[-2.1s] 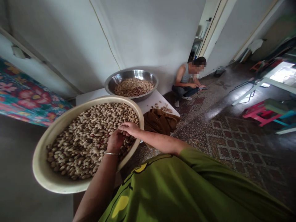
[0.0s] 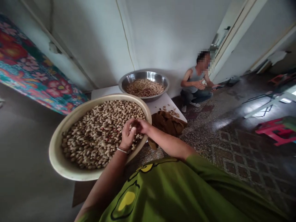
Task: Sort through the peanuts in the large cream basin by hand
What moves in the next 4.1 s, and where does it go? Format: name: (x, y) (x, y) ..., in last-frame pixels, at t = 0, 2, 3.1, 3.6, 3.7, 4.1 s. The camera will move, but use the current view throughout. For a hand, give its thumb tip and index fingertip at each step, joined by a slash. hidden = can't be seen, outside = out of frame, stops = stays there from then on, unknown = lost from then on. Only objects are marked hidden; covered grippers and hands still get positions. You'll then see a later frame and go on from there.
left hand: (133, 128)/(134, 121) (128, 128)/(130, 126) (133, 131)/(132, 130) (132, 132)/(134, 126) (133, 131)/(136, 126) unknown
right hand: (136, 117)/(136, 119) (127, 125)/(126, 126) (128, 126)/(129, 128) (130, 126)/(128, 127) (130, 125)/(129, 127) (129, 122)/(131, 126)

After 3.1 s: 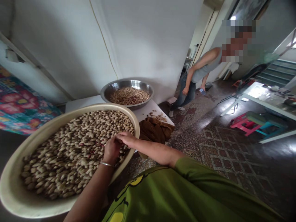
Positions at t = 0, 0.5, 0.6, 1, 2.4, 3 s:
peanut pod: hidden hidden hidden (120, 139) (126, 136) (118, 135)
right hand: (115, 137)/(116, 138) (117, 136)/(115, 138) (117, 135)/(117, 137) (115, 132)/(118, 135) (119, 129)/(121, 132) (116, 133)/(119, 133)

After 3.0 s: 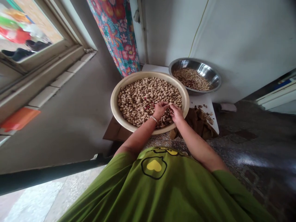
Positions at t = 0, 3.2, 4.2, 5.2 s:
peanut pod: hidden hidden (174, 101) (171, 109)
left hand: (170, 105)/(169, 105) (161, 100)/(163, 102) (165, 103)/(165, 101) (174, 106)/(174, 109)
right hand: (170, 104)/(171, 105) (203, 99)/(199, 99) (172, 101)/(172, 100) (169, 108)/(168, 109)

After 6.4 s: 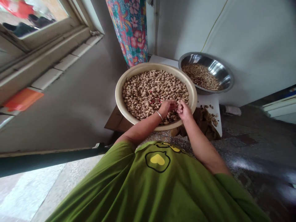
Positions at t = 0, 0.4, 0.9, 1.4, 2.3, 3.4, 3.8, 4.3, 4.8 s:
peanut pod: hidden hidden hidden (172, 98) (180, 106) (175, 105) (175, 105) (179, 106) (212, 107)
left hand: (174, 101)/(175, 102) (170, 104)/(172, 103) (176, 109)/(175, 109) (173, 98)/(173, 98) (182, 103)/(181, 103) (174, 103)/(177, 106) (177, 104)/(177, 106) (175, 106)/(177, 104) (170, 101)/(172, 98)
right hand: (180, 98)/(180, 103) (185, 100)/(184, 103) (185, 98)/(184, 103) (176, 100)/(175, 105) (176, 102)/(176, 104) (175, 102)/(176, 104) (176, 98)/(177, 103) (180, 97)/(180, 102) (222, 102)/(217, 102)

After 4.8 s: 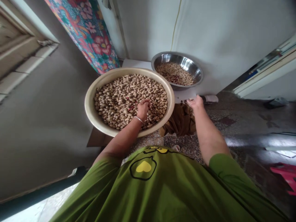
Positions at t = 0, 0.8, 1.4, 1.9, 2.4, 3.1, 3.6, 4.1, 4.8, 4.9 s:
peanut pod: hidden (159, 105) (157, 106) (155, 108) (156, 107) (166, 102) hidden hidden hidden hidden
left hand: (149, 103)/(151, 100) (149, 102)/(150, 100) (158, 103)/(158, 105) (156, 103)/(157, 106) (157, 107)/(158, 106) (155, 109)/(156, 106) (151, 105)/(152, 103) (150, 105)/(151, 103) (155, 101)/(155, 103) (155, 101)/(156, 103)
right hand: (197, 95)/(193, 95) (156, 108)/(159, 107) (154, 105)/(154, 104) (154, 105)/(153, 105) (156, 102)/(156, 102) (165, 98)/(165, 99) unknown

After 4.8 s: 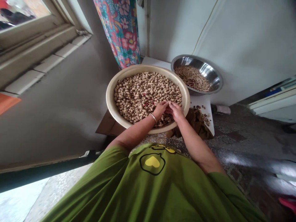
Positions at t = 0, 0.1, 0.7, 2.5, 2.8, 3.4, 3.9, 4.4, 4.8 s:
peanut pod: hidden hidden hidden hidden hidden (171, 101) (170, 105) (173, 107) (173, 107)
left hand: (171, 102)/(170, 104) (171, 102)/(171, 104) (175, 105)/(174, 107) (163, 103)/(165, 100) (163, 101)/(164, 100) (172, 105)/(171, 100) (173, 107)/(175, 103) (177, 106)/(174, 108) (177, 106)/(174, 109)

